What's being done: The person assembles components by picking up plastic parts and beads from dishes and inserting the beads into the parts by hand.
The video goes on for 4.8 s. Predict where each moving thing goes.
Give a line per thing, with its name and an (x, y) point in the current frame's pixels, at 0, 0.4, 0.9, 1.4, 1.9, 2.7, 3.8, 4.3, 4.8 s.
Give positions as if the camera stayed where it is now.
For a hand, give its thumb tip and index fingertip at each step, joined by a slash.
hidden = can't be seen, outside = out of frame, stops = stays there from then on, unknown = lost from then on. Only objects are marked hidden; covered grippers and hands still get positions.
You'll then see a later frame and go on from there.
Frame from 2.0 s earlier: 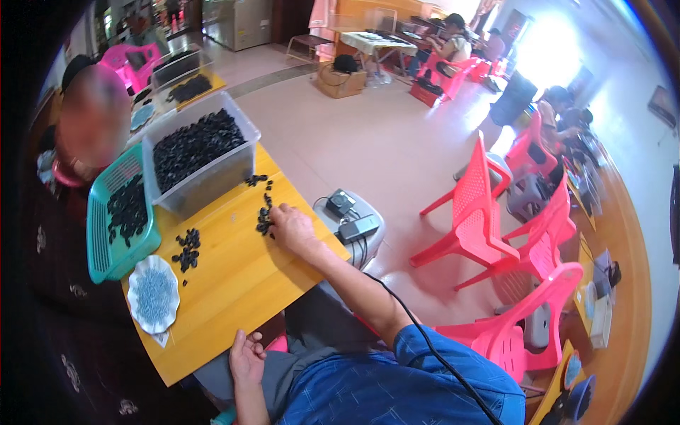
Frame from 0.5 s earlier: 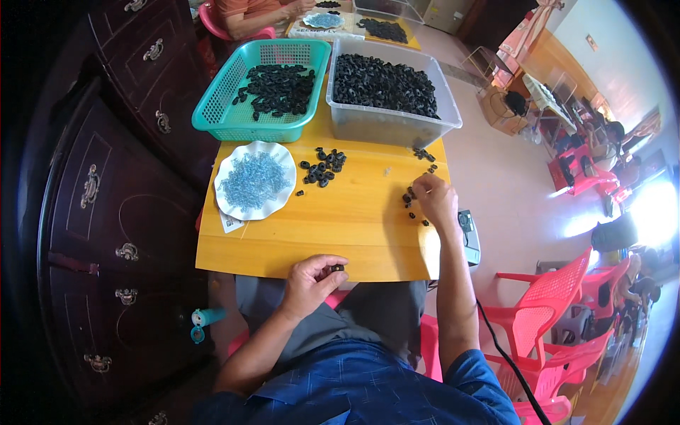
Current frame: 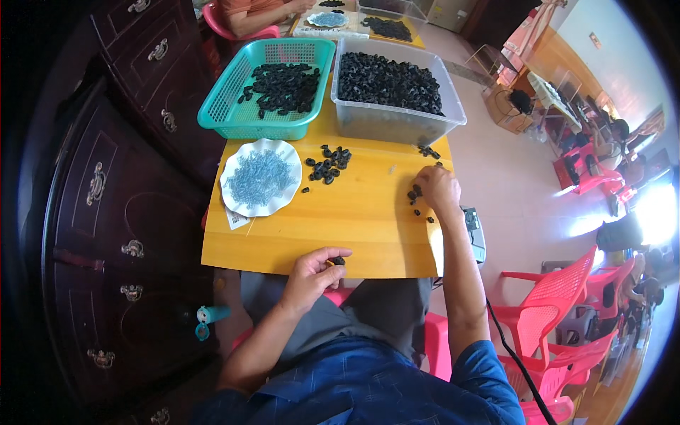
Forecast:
black oval plastic part: (337, 261) (334, 253) (330, 253) (330, 253) (331, 256) (332, 262) (329, 257) (321, 254) (326, 258)
left hand: (343, 270)/(349, 253) (333, 260)/(341, 244) (336, 260)/(337, 249) (337, 260)/(340, 250) (334, 262)/(333, 251) (331, 265)/(330, 259) (330, 262)/(328, 255) (323, 259)/(318, 252) (327, 262)/(327, 253)
right hand: (420, 180)/(423, 178) (419, 179)/(424, 179) (421, 172)/(427, 175) (382, 211)/(384, 209) (350, 255)/(351, 254) (340, 265)/(342, 263) (413, 215)/(416, 211) (411, 205)/(419, 203) (364, 237)/(358, 231)

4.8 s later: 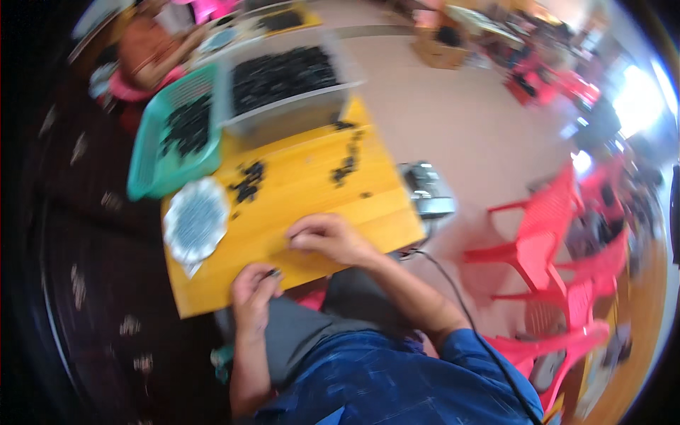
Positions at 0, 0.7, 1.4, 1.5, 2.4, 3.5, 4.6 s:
left hand: (274, 276)/(271, 268) (278, 275)/(276, 267) (278, 274)/(279, 266) (279, 273)/(280, 265) (280, 271)/(280, 264) (275, 277)/(272, 272) (266, 278)/(259, 263)
right hand: (296, 241)/(290, 237) (290, 258)/(285, 256) (293, 257)/(285, 252) (293, 254)/(288, 251) (294, 258)/(288, 255) (282, 273)/(284, 270) (266, 269)/(265, 277)

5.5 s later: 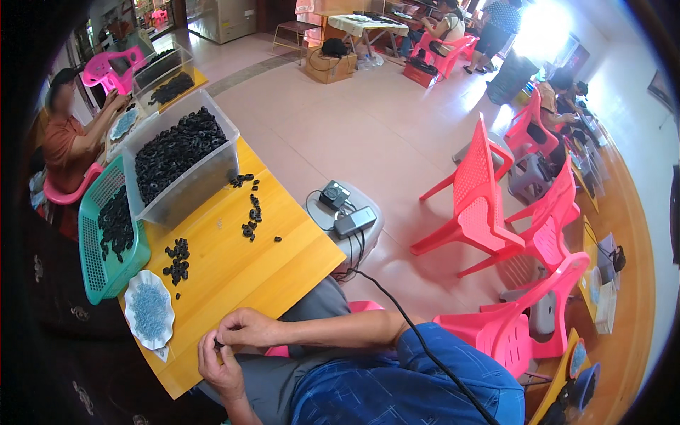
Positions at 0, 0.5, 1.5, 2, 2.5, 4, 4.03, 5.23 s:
left hand: (223, 342)/(212, 332) (227, 343)/(219, 331) (225, 336)/(221, 332) (237, 334)/(234, 330) (240, 335)/(237, 330) (231, 337)/(230, 333) (231, 337)/(231, 333) (237, 337)/(235, 333)
right hand: (220, 337)/(223, 343) (228, 339)/(229, 342) (100, 265)/(96, 246) unknown

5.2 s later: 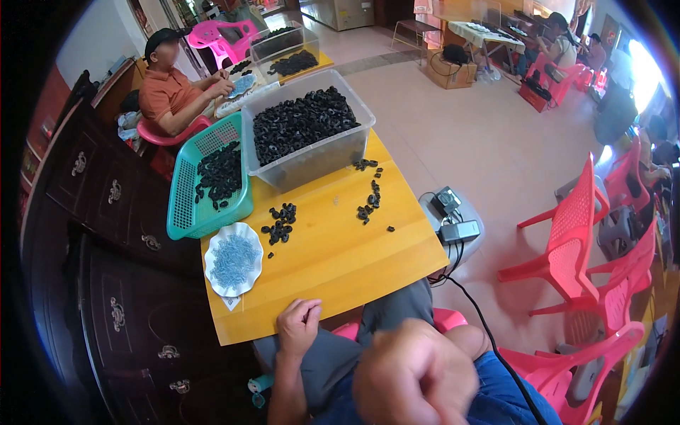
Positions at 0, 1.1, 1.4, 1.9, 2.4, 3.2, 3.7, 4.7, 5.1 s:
black oval plastic part: hidden (361, 214) (354, 219) (342, 228) (363, 249) (342, 271) stops
clear blue bead: (336, 200) (336, 200) (336, 200) (336, 200) (336, 200) (336, 200) (335, 220) (333, 273) hidden
left hand: (317, 308)/(316, 304) (374, 239)/(373, 219) (362, 226)/(361, 214) (340, 230)/(337, 228) (357, 252)/(358, 247) (333, 208)/(327, 193) (323, 211)/(320, 209) (332, 276)/(332, 264) (340, 274)/(339, 263)
right hand: outside/(421, 417) (341, 352)/(353, 343) (340, 342)/(339, 334) (340, 297)/(337, 290) (365, 253)/(356, 256) (347, 274)/(337, 272) stops

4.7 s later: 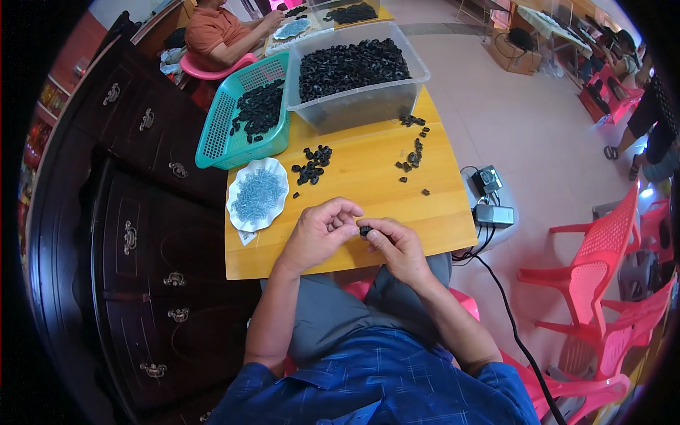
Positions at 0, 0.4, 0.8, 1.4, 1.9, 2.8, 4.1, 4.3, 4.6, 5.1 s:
black oval plastic part: (364, 229) (367, 229) (367, 233) (365, 233) (370, 224) (370, 228) (365, 217) stops
small black plastic cap: (403, 180) (403, 180) (403, 180) (379, 194) (355, 208) hidden hidden hidden hidden hidden
left hand: (354, 228)/(357, 215) (363, 227)/(364, 215) (381, 197)/(381, 185) (398, 191)/(397, 185) (349, 207)/(352, 203) (361, 224)/(361, 223) (368, 223)/(371, 206) stops
right hand: (370, 234)/(361, 224) (372, 231)/(360, 223) (375, 233)/(361, 232) (373, 234)/(359, 232) (377, 227)/(366, 221) (372, 232)/(367, 227) (372, 214)/(363, 218) stops

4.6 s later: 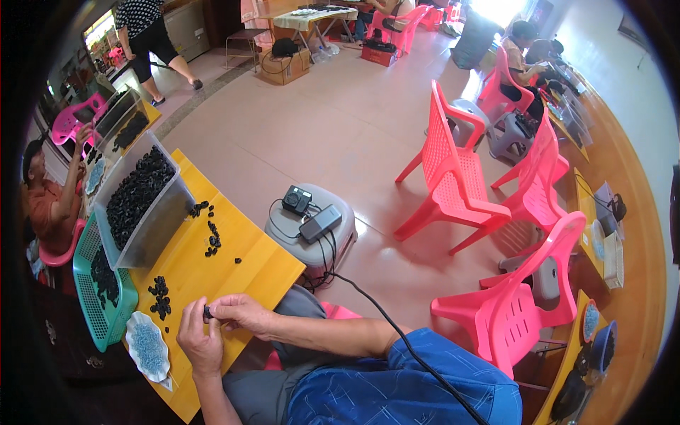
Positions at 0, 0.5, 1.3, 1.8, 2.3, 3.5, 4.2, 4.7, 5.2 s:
left hand: (212, 317)/(203, 303) (213, 317)/(206, 303) (214, 316)/(207, 304) (222, 317)/(207, 299) (217, 315)/(206, 303) (192, 299)/(187, 282) outside/(311, 424) (204, 258)/(200, 241) (218, 251)/(214, 238)
right hand: (211, 308)/(210, 316) (211, 307)/(210, 316) (213, 310)/(211, 318) (223, 303)/(215, 309) (226, 303)/(218, 306) (222, 333)/(217, 332) (222, 332)/(216, 332) (227, 351)/(224, 350) (231, 355)/(228, 353)

